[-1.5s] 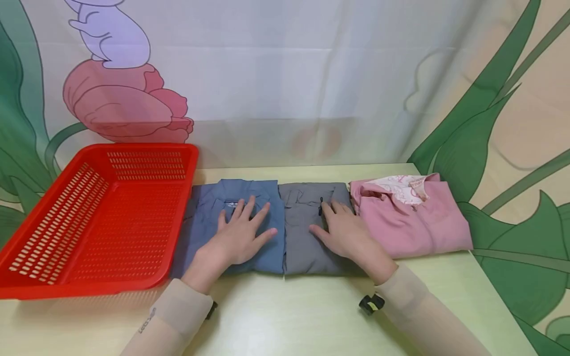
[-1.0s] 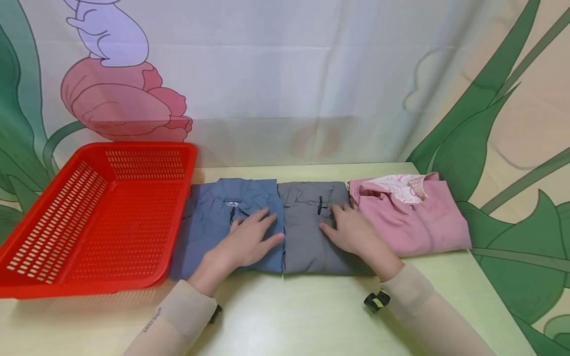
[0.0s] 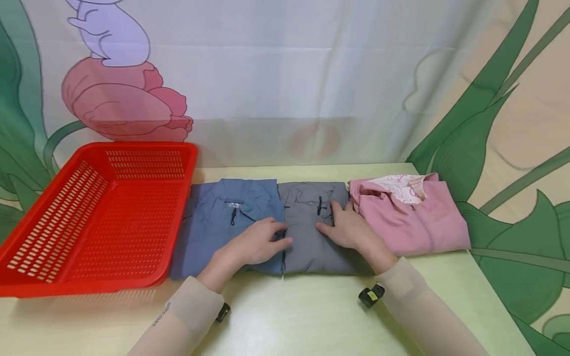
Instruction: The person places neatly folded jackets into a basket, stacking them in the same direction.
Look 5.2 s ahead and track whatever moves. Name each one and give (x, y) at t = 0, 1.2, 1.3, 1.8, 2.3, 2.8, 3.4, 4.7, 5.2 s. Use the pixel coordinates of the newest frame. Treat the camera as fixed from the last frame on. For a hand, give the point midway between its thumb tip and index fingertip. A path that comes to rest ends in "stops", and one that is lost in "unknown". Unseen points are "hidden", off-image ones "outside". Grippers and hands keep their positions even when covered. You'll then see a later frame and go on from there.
folded gray jacket: (319, 228) (319, 228) (319, 228) (322, 229) (322, 229) (322, 227) (323, 227) (325, 228) (330, 227)
right hand: (316, 207) (319, 198) (319, 198) (322, 195) (323, 193) (324, 189) (329, 186) (326, 206) (335, 202)

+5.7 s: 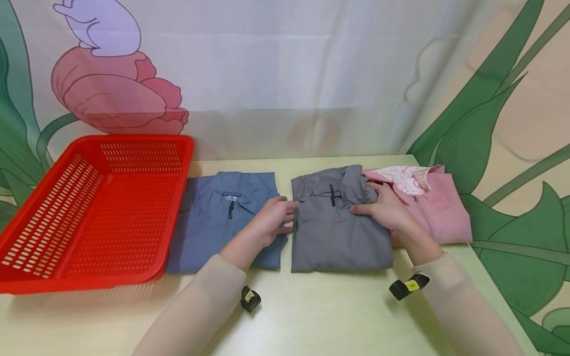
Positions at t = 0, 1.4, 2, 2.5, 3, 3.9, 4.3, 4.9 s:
folded gray jacket: (338, 220) (337, 224) (337, 225) (335, 222) (334, 221) (326, 225) (313, 220) (281, 217)
left hand: (286, 199) (293, 202) (292, 202) (293, 203) (292, 204) (285, 200) (275, 198) (242, 190)
right hand: (341, 195) (356, 209) (356, 210) (348, 200) (350, 202) (345, 206) (338, 201) (314, 193)

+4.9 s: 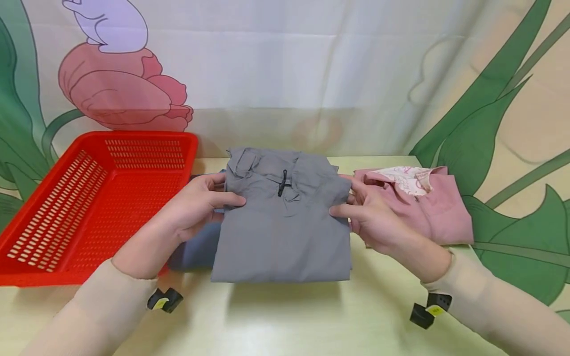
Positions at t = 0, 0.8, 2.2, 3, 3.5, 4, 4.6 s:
folded gray jacket: (284, 216) (227, 207) (136, 206) (121, 218) (112, 225) stops
folded blue jacket: (199, 247) (199, 247) (199, 247) (199, 247) (199, 247) (231, 223) (239, 222)
left hand: (246, 188) (193, 178) (121, 180) unknown
right hand: (318, 192) (272, 176) (197, 177) (208, 199) (239, 216) (246, 225) (255, 225)

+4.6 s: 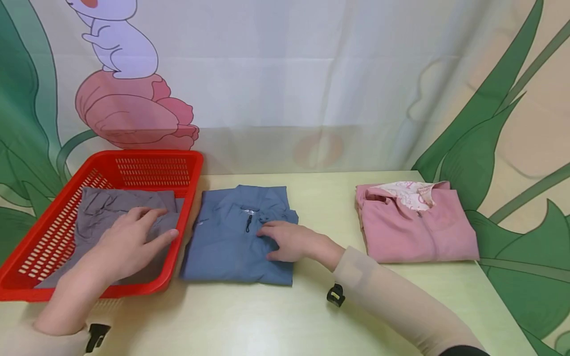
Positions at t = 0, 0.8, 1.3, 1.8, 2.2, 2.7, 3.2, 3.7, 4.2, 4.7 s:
folded blue jacket: (241, 235) (251, 236) (257, 238) (267, 239) (269, 239) (269, 238) (268, 236) (271, 233) stops
left hand: (181, 217) (240, 235) (243, 235) (235, 232) (232, 225) (226, 221) (228, 221) stops
right hand: (258, 238) (264, 240) (269, 243) (282, 240) (312, 219) (304, 231) (301, 231) (302, 220) (301, 217) (301, 214)

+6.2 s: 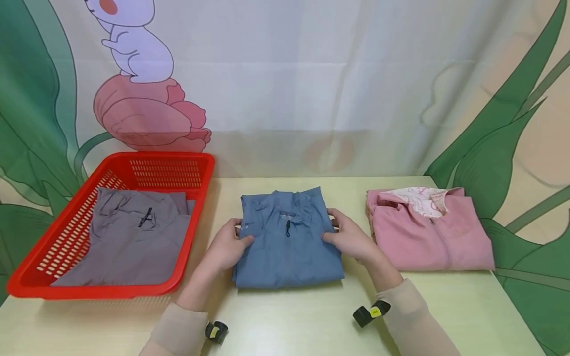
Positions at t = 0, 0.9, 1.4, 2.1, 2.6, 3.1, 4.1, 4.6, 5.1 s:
folded blue jacket: (288, 239) (284, 228) (273, 227) (248, 220) (226, 216) (202, 212) (160, 212) (139, 232) (135, 231)
left hand: (246, 223) (240, 210) (231, 210) (208, 200) (189, 196) (166, 192) (119, 193) (116, 214) (124, 205)
right hand: (312, 217) (310, 204) (301, 204) (284, 196) (268, 192) (248, 187) (222, 198) (238, 212) (262, 210)

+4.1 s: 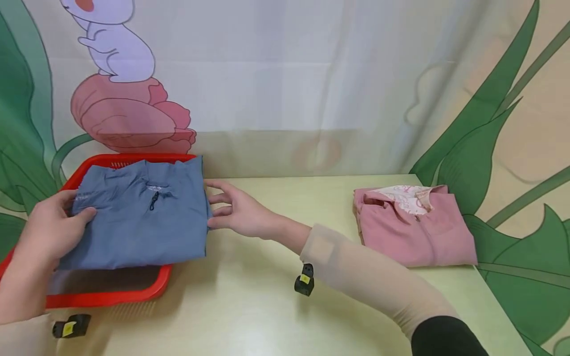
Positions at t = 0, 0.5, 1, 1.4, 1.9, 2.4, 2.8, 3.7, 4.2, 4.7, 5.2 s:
folded blue jacket: (141, 216) (121, 237) (115, 236) stops
left hand: (100, 196) (97, 218) (105, 209) (154, 214) (184, 218) (196, 221) (202, 220) (205, 221) stops
right hand: (208, 199) (224, 214) (249, 211) (272, 201) (290, 194) (303, 201) (302, 202) (339, 189) (334, 196) (335, 183) (377, 190)

